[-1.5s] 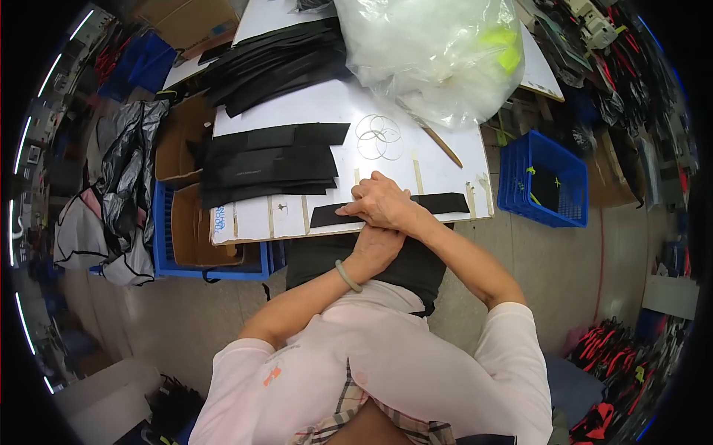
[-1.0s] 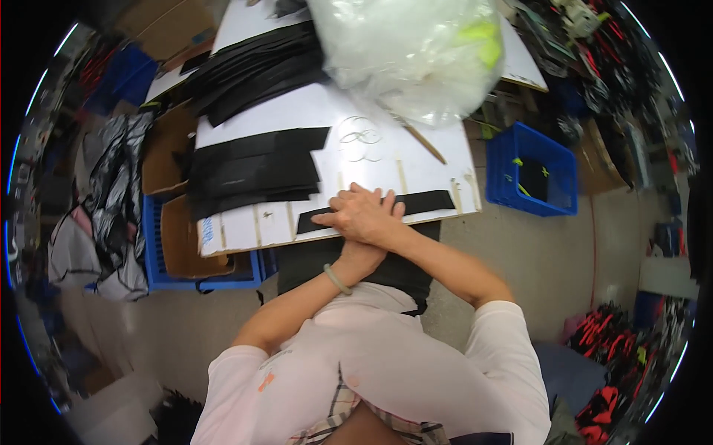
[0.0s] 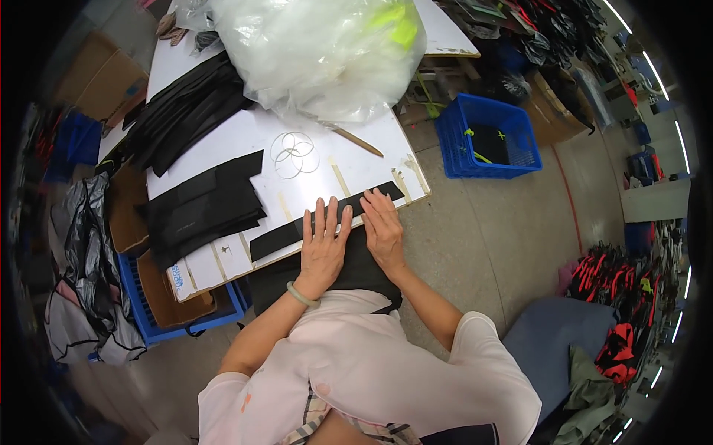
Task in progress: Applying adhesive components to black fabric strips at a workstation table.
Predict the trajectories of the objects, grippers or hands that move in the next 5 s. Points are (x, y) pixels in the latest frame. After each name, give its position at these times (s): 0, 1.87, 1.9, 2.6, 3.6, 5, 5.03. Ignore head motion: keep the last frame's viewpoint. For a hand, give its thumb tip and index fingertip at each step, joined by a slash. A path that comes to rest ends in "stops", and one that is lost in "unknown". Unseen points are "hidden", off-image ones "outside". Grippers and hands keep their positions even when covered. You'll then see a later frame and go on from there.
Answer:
flat stack of black fabric strips: (203, 208) (203, 208) (203, 208) (203, 218) (157, 307) hidden hidden
left hand: (337, 239)/(347, 209) (349, 244)/(354, 219) (345, 248)/(351, 225) (207, 243)/(203, 243) (152, 296)/(146, 286) (233, 313)/(237, 311) (241, 309)/(246, 307)
right hand: (368, 217)/(366, 202) (301, 209)/(299, 205) (312, 194)/(309, 192) (196, 192)/(213, 163) (173, 314)/(141, 281) (174, 136)/(168, 117) (172, 118)/(172, 101)

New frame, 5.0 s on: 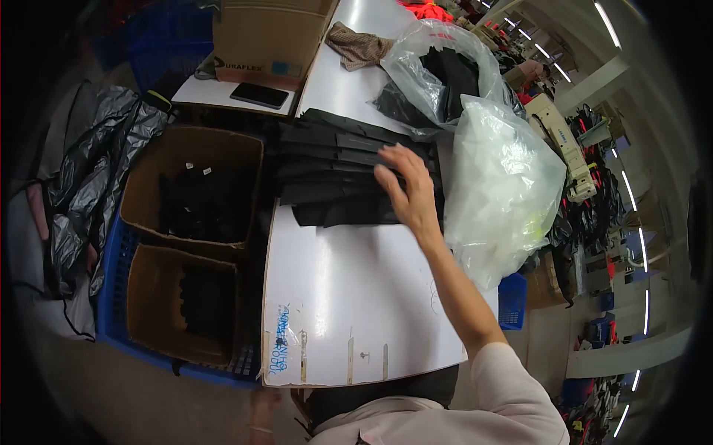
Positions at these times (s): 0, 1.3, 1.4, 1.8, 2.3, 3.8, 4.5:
fanned pile of black fabric strips: (354, 169) (363, 221) (357, 222) (361, 217) stops
black fabric strip: hidden hidden hidden (355, 268) (420, 330) (450, 319) (424, 315)
left hand: (253, 374)/(258, 373) (310, 348)/(305, 343) (301, 357)/(296, 352) (362, 390)/(362, 383) (429, 326)/(432, 310) (454, 290)/(452, 308) (437, 288)/(430, 311)
right hand: (377, 181)/(382, 160) (404, 267)/(408, 255) (401, 271)/(404, 261) (394, 269)/(398, 252) (438, 353)/(446, 348) (450, 350)/(463, 339) (474, 296)/(475, 292)

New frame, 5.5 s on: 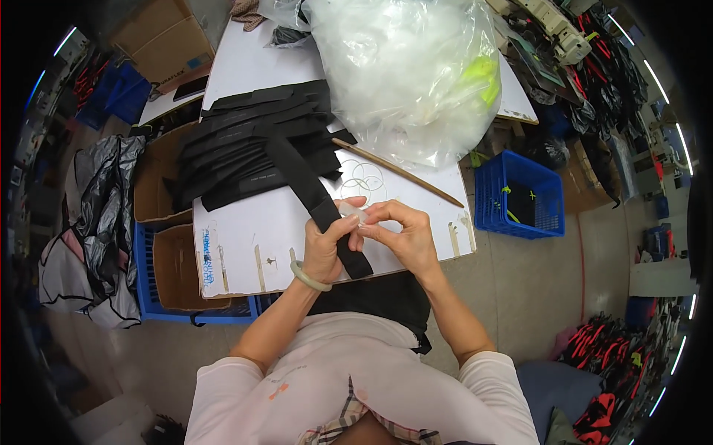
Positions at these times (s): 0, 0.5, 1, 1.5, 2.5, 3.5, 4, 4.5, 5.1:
black fabric strip: (322, 207) (315, 213) (320, 227) (318, 225) (306, 216) (377, 250) (377, 253) stops
small translucent plastic piece: (352, 212) (353, 219) (360, 260) (349, 254) hidden hidden hidden hidden hidden
left hand: (358, 217)/(364, 205) (333, 200)/(347, 212) (293, 182)/(322, 209) (286, 179)/(313, 206) (288, 184)/(314, 206) (376, 283)/(390, 250) (382, 272)/(395, 250) (385, 270)/(399, 251) (394, 272)/(398, 251)
right hand: (366, 229)/(370, 220) (364, 235)/(370, 231) (357, 260)/(373, 262) (354, 261)/(363, 256) (343, 263)/(345, 247) (418, 263)/(418, 247) stops

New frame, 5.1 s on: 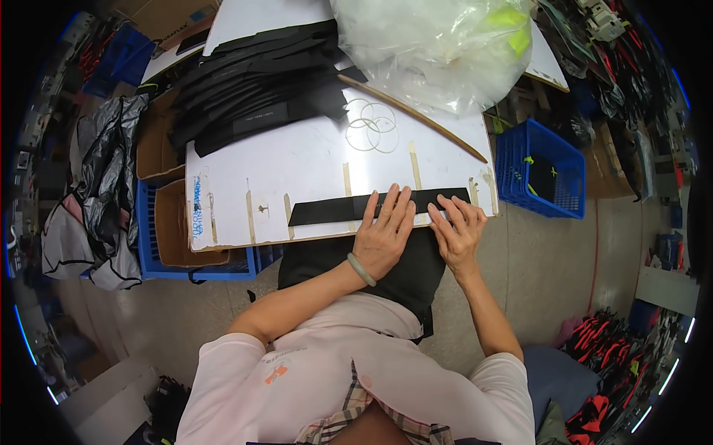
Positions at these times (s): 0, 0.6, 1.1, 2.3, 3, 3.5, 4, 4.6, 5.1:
black fabric strip: (380, 206) (381, 203) (379, 204) (385, 206) (255, 182) (242, 181) stops
black fabric strip: hidden hidden hidden hidden (265, 123) (274, 146) (327, 134) (349, 136) (335, 125)
left hand: (403, 228)/(410, 204) (398, 230)/(412, 202) (400, 231)/(414, 201) (400, 232)/(418, 202) (267, 194)/(273, 177) (253, 135)/(273, 114) (313, 106)/(335, 119) (346, 98)/(365, 120) (322, 90)/(346, 117)
right hand: (433, 224)/(432, 208) (436, 224)/(436, 204) (427, 219)/(428, 201) (437, 207)/(440, 197) (291, 130)/(284, 115) (313, 165)/(320, 157) (362, 170)/(370, 159) (378, 171)/(382, 166) (368, 173)/(386, 160)

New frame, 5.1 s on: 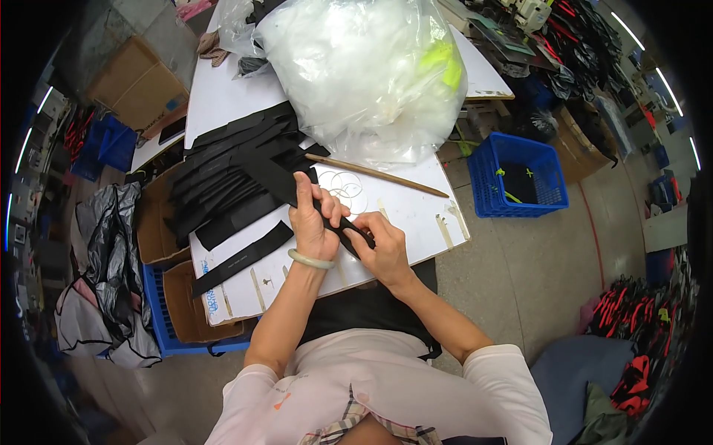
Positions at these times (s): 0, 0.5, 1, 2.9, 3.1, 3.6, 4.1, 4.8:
black fabric strip: (311, 202) (314, 212) (316, 222) (325, 187) (322, 215) (324, 209) (313, 217) (309, 218)
small translucent plastic piece: hidden hidden hidden (356, 176) (341, 193) (358, 211) (354, 250) (365, 245)
left hand: (294, 176)/(319, 194) (297, 173)/(311, 196) (319, 192)/(326, 216) (357, 178)/(359, 167) (347, 201)/(353, 191) (349, 197)/(345, 208) (275, 169)/(299, 190) (266, 175)/(294, 198)
right hand: (347, 236)/(359, 222) (355, 217)/(358, 211) (362, 123)/(363, 117) (369, 187)/(367, 176) (358, 219)/(360, 211) (368, 234)/(380, 225) (369, 257)/(375, 252) (360, 247)/(374, 247)

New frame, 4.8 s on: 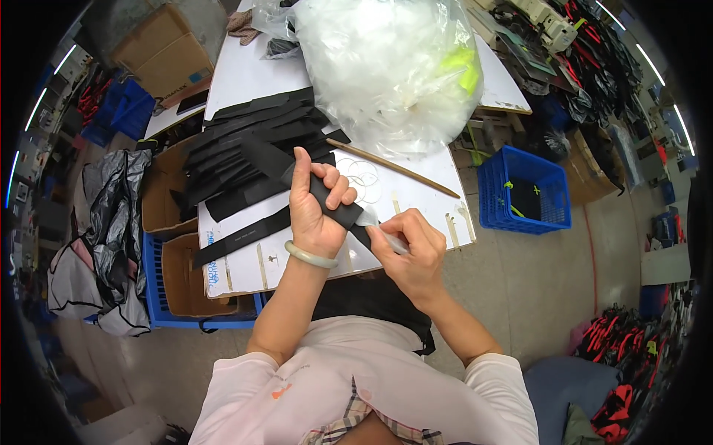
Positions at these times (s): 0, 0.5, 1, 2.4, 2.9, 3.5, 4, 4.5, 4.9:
black fabric strip: (328, 197) (321, 198) (318, 196) (309, 182) (361, 239) (374, 240) (374, 246) stops
small translucent plastic piece: (379, 230) (362, 220) (357, 220) hidden hidden hidden hidden hidden hidden
left hand: (291, 151)/(315, 176) (281, 152)/(308, 174) (276, 149)/(304, 173) (342, 192)/(376, 179) (360, 247)/(366, 252) (382, 281)/(391, 247) (387, 277)/(397, 245) stops
right hand: (373, 232)/(387, 233) (369, 226)/(379, 223) (366, 238)/(378, 229) (368, 233)/(374, 212) (407, 234)/(409, 230) (417, 258)/(415, 242) stops

